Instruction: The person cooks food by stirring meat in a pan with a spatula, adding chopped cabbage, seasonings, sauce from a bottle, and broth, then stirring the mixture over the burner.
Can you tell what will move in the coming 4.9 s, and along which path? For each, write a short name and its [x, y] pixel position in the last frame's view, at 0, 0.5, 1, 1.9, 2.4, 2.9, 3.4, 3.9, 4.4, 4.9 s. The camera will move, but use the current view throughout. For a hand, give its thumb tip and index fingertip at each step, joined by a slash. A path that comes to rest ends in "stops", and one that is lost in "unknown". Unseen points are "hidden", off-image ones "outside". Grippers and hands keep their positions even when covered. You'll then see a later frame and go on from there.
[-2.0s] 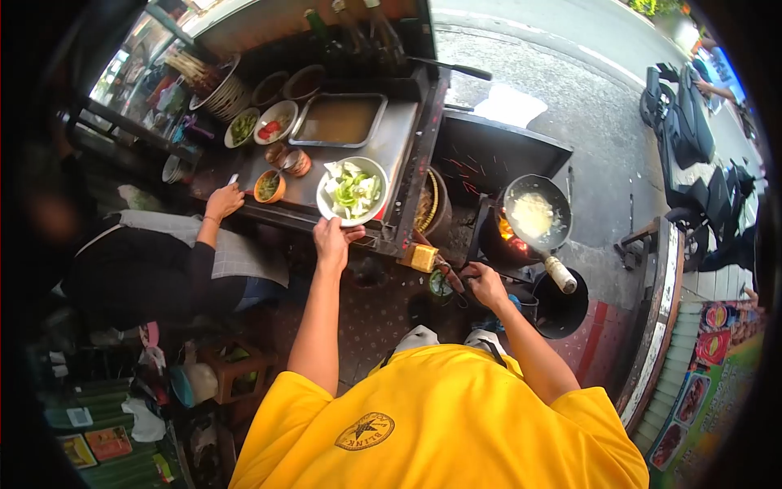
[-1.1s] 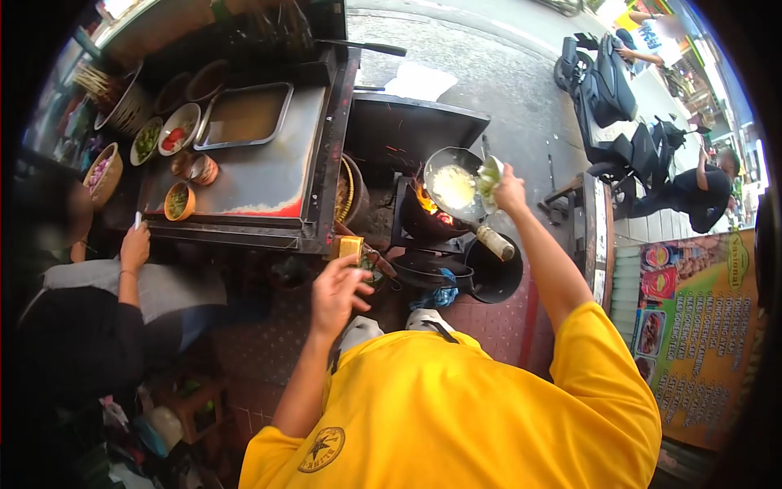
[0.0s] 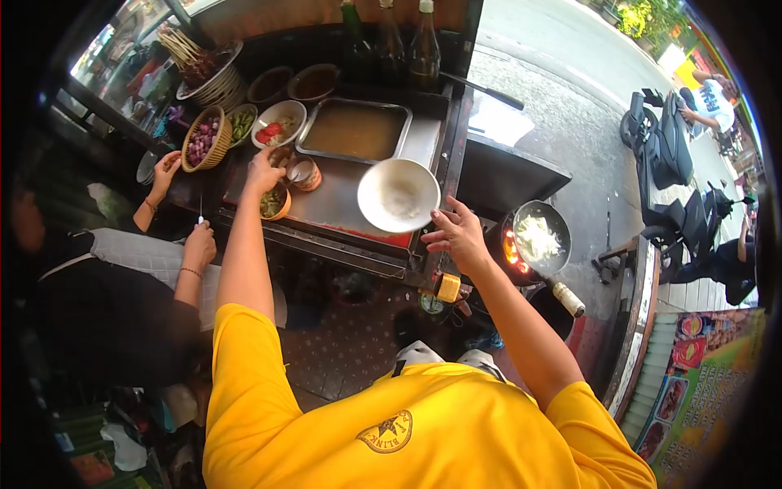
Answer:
yellow seasoning cup: [280, 158] [338, 206] [485, 313] [496, 311] [507, 304] [477, 304] [326, 213] stops
tin can of white seasoning: [304, 174] [304, 174] [304, 174] [304, 174] [304, 174] [304, 174] [304, 174] [305, 173] [354, 176] [493, 305]
metal seasoning spoon: hidden hidden [511, 310] [528, 307] [531, 309] [589, 273] [553, 277] [564, 280] [590, 272] [524, 308]
left hand: [285, 169]/[274, 148] [344, 220]/[323, 182] [493, 325]/[491, 294] [504, 322]/[503, 294] [513, 318]/[514, 288] [491, 317]/[482, 285] [340, 220]/[313, 203] [318, 175]/[292, 160] [384, 192]/[360, 154] [502, 316]/[498, 286]
right hand: [438, 215]/[445, 202] [508, 312]/[504, 317] [516, 316]/[518, 305] [549, 303]/[543, 300] [549, 303]/[543, 301] [603, 279]/[601, 277] [578, 277]/[576, 272] [597, 285]/[590, 279] [618, 287]/[614, 279] [532, 316]/[535, 307]

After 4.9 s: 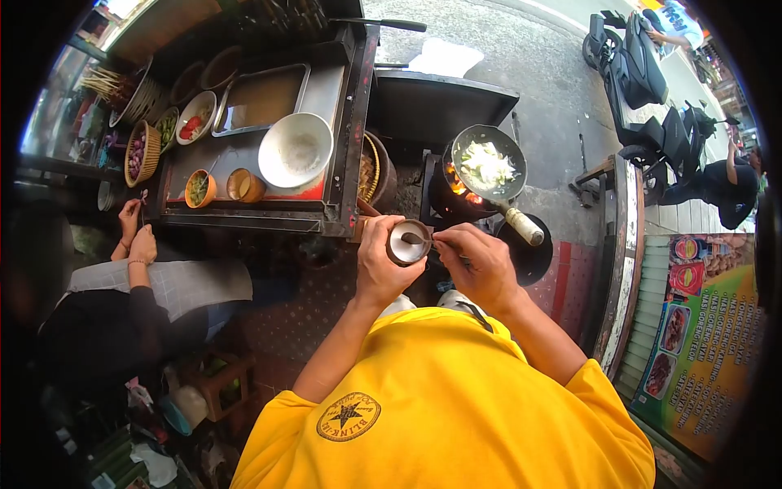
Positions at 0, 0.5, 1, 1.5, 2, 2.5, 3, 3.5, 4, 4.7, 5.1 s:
tin can of white seasoning: [408, 243] [424, 241] [432, 235] [451, 238] [439, 240] [413, 248] [213, 218] [217, 191] stops
metal seasoning spoon: [425, 241] [457, 231] [539, 179] [476, 231] [547, 182] [428, 240] [210, 199] [214, 174] stops
green glass bottle: [236, 18] [236, 18] [236, 18] [236, 18] [236, 18] [236, 18] [236, 18] [234, 8] [390, 24] [617, 169] [634, 183]
left hand: [420, 253]/[403, 220] [437, 254]/[421, 221] [447, 247]/[433, 216] [466, 250]/[453, 219] [457, 249]/[442, 221] [431, 260]/[402, 228] [221, 214]/[196, 207] [217, 212]/[194, 205] [281, 292]/[280, 303] [349, 344]/[349, 345] [354, 346]/[355, 348]
right hand: [442, 249]/[442, 239] [486, 220]/[478, 218] [556, 178]/[551, 177] [499, 223]/[494, 222] [565, 183]/[560, 182] [453, 220]/[450, 197] [288, 162]/[291, 150] [222, 19]/[238, 5] outside [554, 163]/[551, 148] [576, 177]/[576, 163]

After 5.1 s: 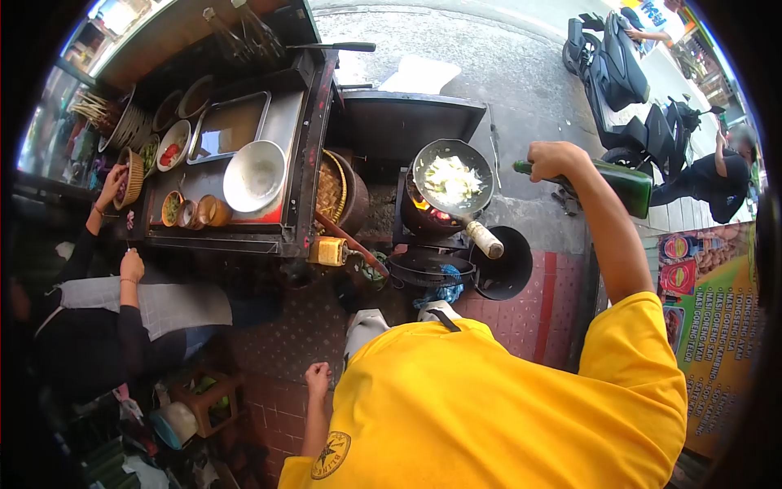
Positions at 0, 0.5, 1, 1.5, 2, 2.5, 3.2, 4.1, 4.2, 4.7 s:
green glass bottle: [601, 183] [611, 192] [555, 185] [158, 61] [174, 54] [170, 59] hidden hidden hidden hidden
dark soy sauce bottle: [230, 40] [230, 40] [230, 40] [230, 40] [230, 40] [230, 40] [199, 29] [527, 221] [522, 231] [508, 236]
left hand: [326, 364]/[327, 365] [321, 355]/[324, 362] [316, 364]/[317, 365] [285, 332]/[285, 330] [239, 330]/[233, 326] [140, 131]/[136, 124] [209, 7]/[202, 16] [449, 199]/[444, 200] [418, 241]/[414, 246] [372, 401]/[371, 399]
right hand: [536, 183]/[537, 169] [540, 190]/[545, 175] [524, 128]/[520, 113] [164, 17]/[175, 1] [174, 50]/[182, 33] [184, 107]/[191, 89] [350, 295]/[357, 283] [535, 226]/[526, 228] [527, 235]/[522, 242] [512, 236]/[508, 238]

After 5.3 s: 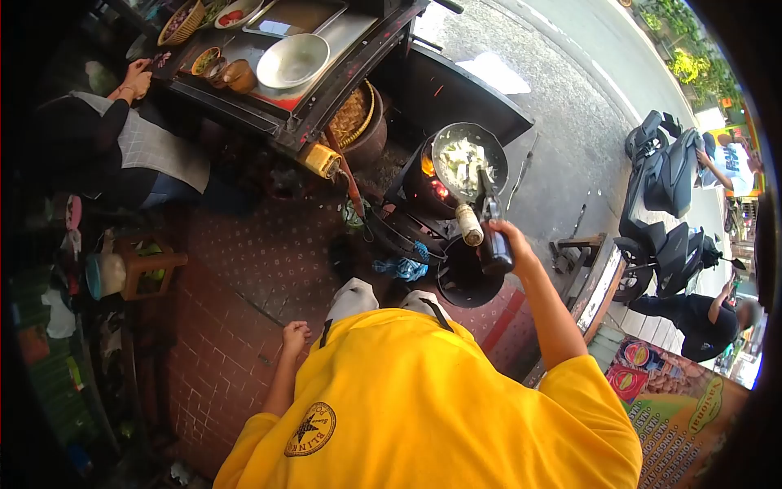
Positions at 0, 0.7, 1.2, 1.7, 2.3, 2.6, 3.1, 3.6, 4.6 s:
dark soy sauce bottle: [492, 230] [493, 219] [498, 206] [500, 199] [502, 207] [502, 211] [498, 216] [482, 210] outside
left hand: [305, 326]/[306, 322] [305, 327]/[306, 323] [303, 324]/[304, 321] [299, 324]/[301, 320] [301, 316]/[303, 314] [304, 317]/[304, 313] [302, 304]/[304, 314] [399, 195]/[395, 174] outside
right hand: [490, 231]/[485, 232] [490, 227]/[485, 226] [495, 218]/[491, 217] [490, 224]/[493, 217] [492, 226]/[494, 222] [497, 223]/[493, 223] [496, 229]/[489, 229] [491, 275]/[480, 225] [354, 247]/[371, 243]

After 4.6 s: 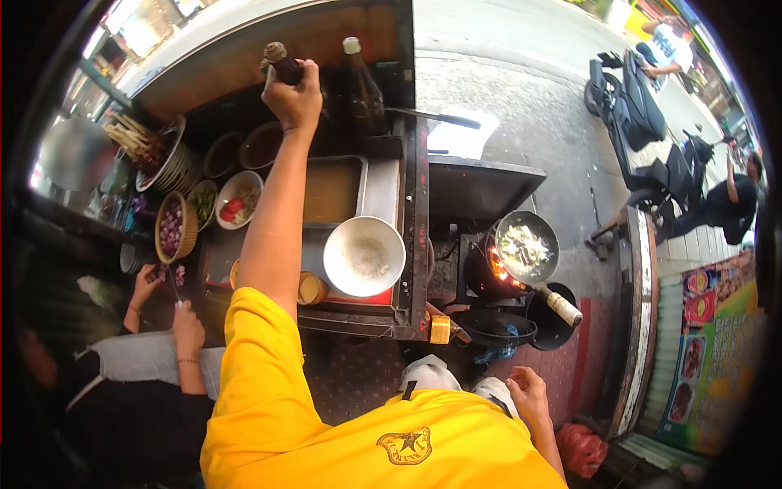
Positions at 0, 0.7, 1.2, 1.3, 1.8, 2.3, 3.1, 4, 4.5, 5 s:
dark soy sauce bottle: [291, 76] [321, 88] [325, 91] stops
wooden-handled spatula: hidden [431, 306] [522, 263] [564, 253] [598, 291] [584, 293] [589, 293] [610, 303] [593, 300] [586, 294]
left hand: [309, 59]/[303, 64] [323, 72]/[302, 70] [250, 191]/[280, 194] [326, 328]/[348, 334] [450, 433]/[445, 429] [430, 420]/[436, 428] [434, 429]/[425, 422] [458, 439]/[449, 434] [453, 442]/[446, 438] [458, 438]/[451, 433]
right hand: [508, 382]/[514, 371] [449, 317]/[453, 314] [553, 281]/[547, 281] [598, 284]/[587, 275] [620, 317]/[618, 307] [602, 326]/[602, 315] [608, 321]/[607, 310] [629, 326]/[629, 312] [613, 323]/[612, 308] [606, 324]/[606, 311]

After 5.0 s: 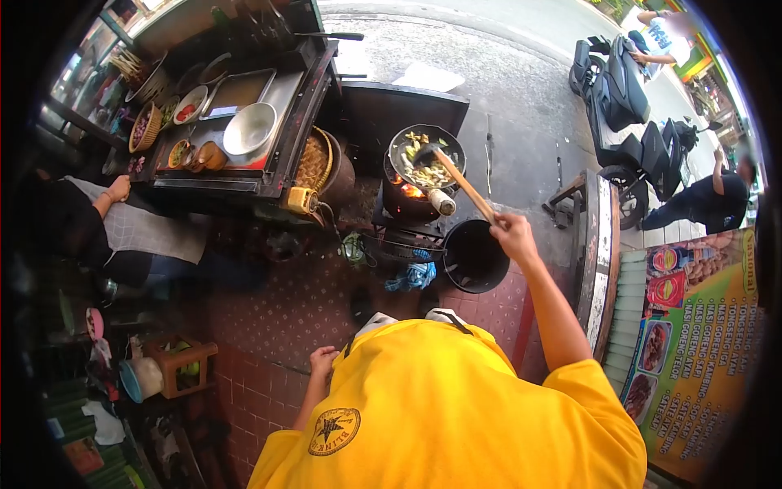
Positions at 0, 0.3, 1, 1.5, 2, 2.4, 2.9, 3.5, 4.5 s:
wooden-handled spatula: [462, 182] [487, 192] [463, 180] [453, 185] [473, 190] [488, 174] [503, 186] [483, 179] [474, 176]
left hand: [338, 352]/[333, 346] [337, 352]/[333, 346] [335, 352]/[331, 347] [332, 344]/[327, 337] [331, 342]/[327, 337] [360, 297]/[360, 295] [449, 189]/[449, 195] [454, 193]/[449, 194] [315, 349]/[318, 347]
right hand: [497, 229]/[501, 216] [522, 233]/[523, 217] [475, 224]/[474, 219] [483, 231]/[486, 218] [496, 246]/[499, 232] [519, 218]/[521, 204] [548, 222]/[546, 207] [524, 222]/[524, 209] [503, 231]/[509, 218]

